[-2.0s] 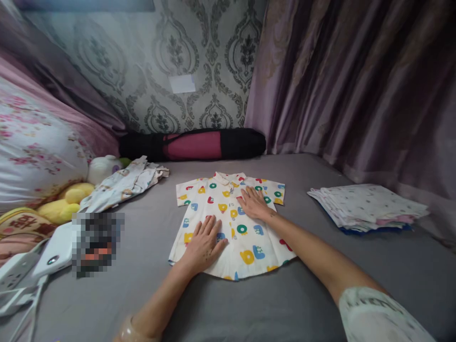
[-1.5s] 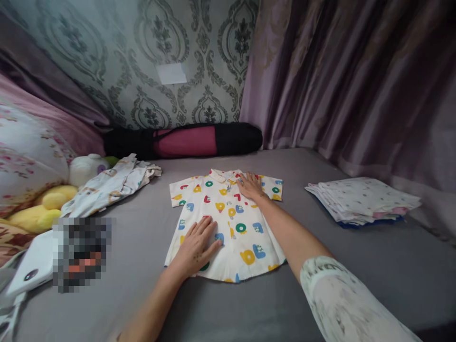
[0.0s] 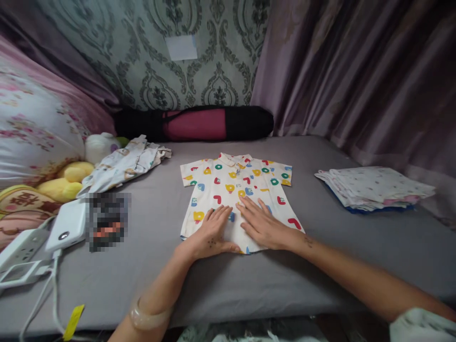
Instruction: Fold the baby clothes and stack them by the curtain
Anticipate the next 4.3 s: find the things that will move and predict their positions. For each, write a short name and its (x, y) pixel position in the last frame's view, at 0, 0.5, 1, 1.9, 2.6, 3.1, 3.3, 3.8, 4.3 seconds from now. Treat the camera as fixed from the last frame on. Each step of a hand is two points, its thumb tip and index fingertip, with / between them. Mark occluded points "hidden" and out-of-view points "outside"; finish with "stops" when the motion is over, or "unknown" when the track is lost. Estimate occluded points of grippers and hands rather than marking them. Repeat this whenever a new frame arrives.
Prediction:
left hand: (242, 252)/(236, 209) (204, 206)/(203, 198) (194, 206)/(192, 207) (223, 218)/(221, 202) (226, 219)/(222, 204) (226, 220)/(223, 206) (226, 219)/(224, 205) (242, 234)/(245, 209) (249, 229)/(249, 217)
right hand: (245, 227)/(238, 207) (234, 253)/(219, 241) (206, 174)/(208, 167) (213, 165)/(219, 158) (237, 159)/(247, 155) (231, 162)/(238, 156) (229, 165)/(235, 159) (247, 218)/(244, 200) (281, 205)/(277, 199)

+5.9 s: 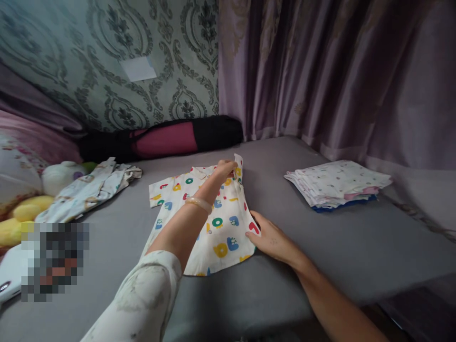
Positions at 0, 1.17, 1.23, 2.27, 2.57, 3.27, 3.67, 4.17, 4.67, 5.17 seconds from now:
white baby shirt with colorful letters: (209, 217) (200, 217) (200, 216) (195, 217) stops
left hand: (239, 166)/(238, 166) (213, 183)/(215, 168) (213, 183)/(214, 169) (236, 244)/(240, 231) (235, 248)/(244, 234) (219, 234)/(218, 213) (206, 224)/(205, 209) (168, 218)/(165, 215) (162, 223)/(158, 226) (158, 224)/(157, 231)
right hand: (250, 233)/(244, 215) (238, 247)/(229, 248) (237, 250)/(229, 248) (212, 180)/(216, 173) (211, 182)/(214, 173) (216, 175)/(221, 167) (202, 185)/(203, 176) (202, 185)/(203, 176) (203, 183)/(204, 183) (157, 189)/(158, 191)

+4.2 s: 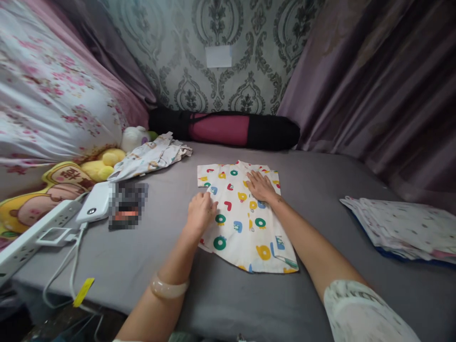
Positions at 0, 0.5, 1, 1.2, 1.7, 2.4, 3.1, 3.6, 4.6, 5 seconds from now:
white baby shirt with colorful letters: (244, 214) (240, 213) (238, 214) (239, 215) (241, 217) (253, 216) stops
left hand: (215, 203)/(211, 199) (208, 206)/(202, 206) (205, 205)/(201, 210) (204, 205)/(201, 210) (208, 205)/(207, 208) (230, 211)/(231, 215) (232, 239)/(236, 214) (234, 234)/(237, 223) (222, 214)/(226, 208) (227, 214)/(231, 206)
right hand: (248, 182)/(248, 173) (251, 180)/(249, 180) (208, 173)/(207, 174) (195, 181)/(199, 174) (224, 166)/(220, 164) (253, 183)/(263, 174) (241, 178)/(241, 172) (232, 172)/(236, 165) (225, 171)/(230, 166) (233, 170)/(237, 164)

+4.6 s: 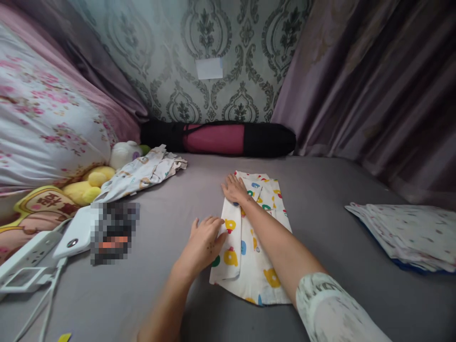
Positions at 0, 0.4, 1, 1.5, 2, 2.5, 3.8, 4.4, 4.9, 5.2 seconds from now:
white baby shirt with colorful letters: (255, 235) (255, 235) (255, 235) (255, 235) (255, 235) (255, 235) (255, 235) (255, 235) (258, 233) (256, 221)
left hand: (222, 233)/(226, 226) (228, 233)/(231, 224) (237, 242)/(239, 233) (235, 243)/(238, 234) (219, 222)/(227, 217) (213, 218)/(221, 212) (246, 287)/(248, 257) (225, 286)/(235, 274) (217, 260)/(228, 255) (220, 247)/(222, 248)
right hand: (222, 182)/(226, 176) (230, 181)/(234, 173) (249, 178)/(260, 174) (241, 187)/(246, 179) (238, 198)/(240, 188) (225, 214)/(231, 199) (271, 282)/(265, 249) (302, 305)/(288, 278) (311, 282)/(289, 266) (303, 260)/(294, 260)

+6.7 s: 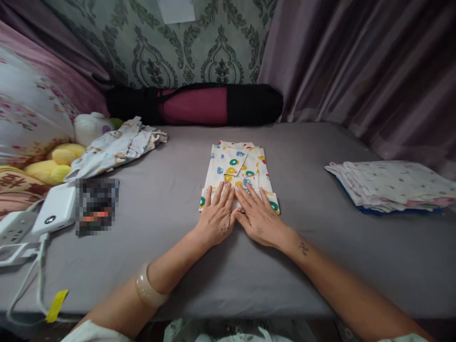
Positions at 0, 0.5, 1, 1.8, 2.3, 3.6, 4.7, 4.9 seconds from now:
left hand: (238, 210)/(237, 188) (236, 207)/(235, 192) (234, 191)/(231, 177) (234, 190)/(230, 176) (230, 191)/(225, 176) (240, 208)/(238, 187) (200, 201)/(215, 193) (199, 201)/(214, 192)
right hand: (234, 214)/(233, 190) (234, 212)/(232, 192) (243, 193)/(241, 177) (238, 191)/(235, 176) unknown

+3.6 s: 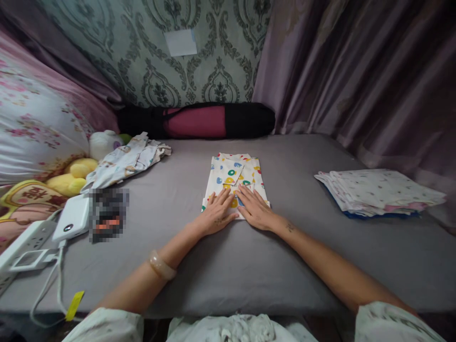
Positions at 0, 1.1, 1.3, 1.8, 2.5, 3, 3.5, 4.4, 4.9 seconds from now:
left hand: (238, 214)/(236, 195) (202, 209)/(215, 201) (201, 208)/(214, 200) (203, 207)/(207, 205) (212, 169)/(215, 169) (213, 171)/(213, 173) (214, 172)/(211, 174) (232, 179)/(229, 169) (232, 179)/(231, 170)
right hand: (240, 208)/(235, 193) (275, 211)/(255, 199) (278, 211)/(256, 198) (272, 214)/(263, 209) (260, 168)/(259, 170) (262, 172)/(262, 175) (261, 173)/(263, 174) (235, 179)/(232, 168) (234, 179)/(232, 170)

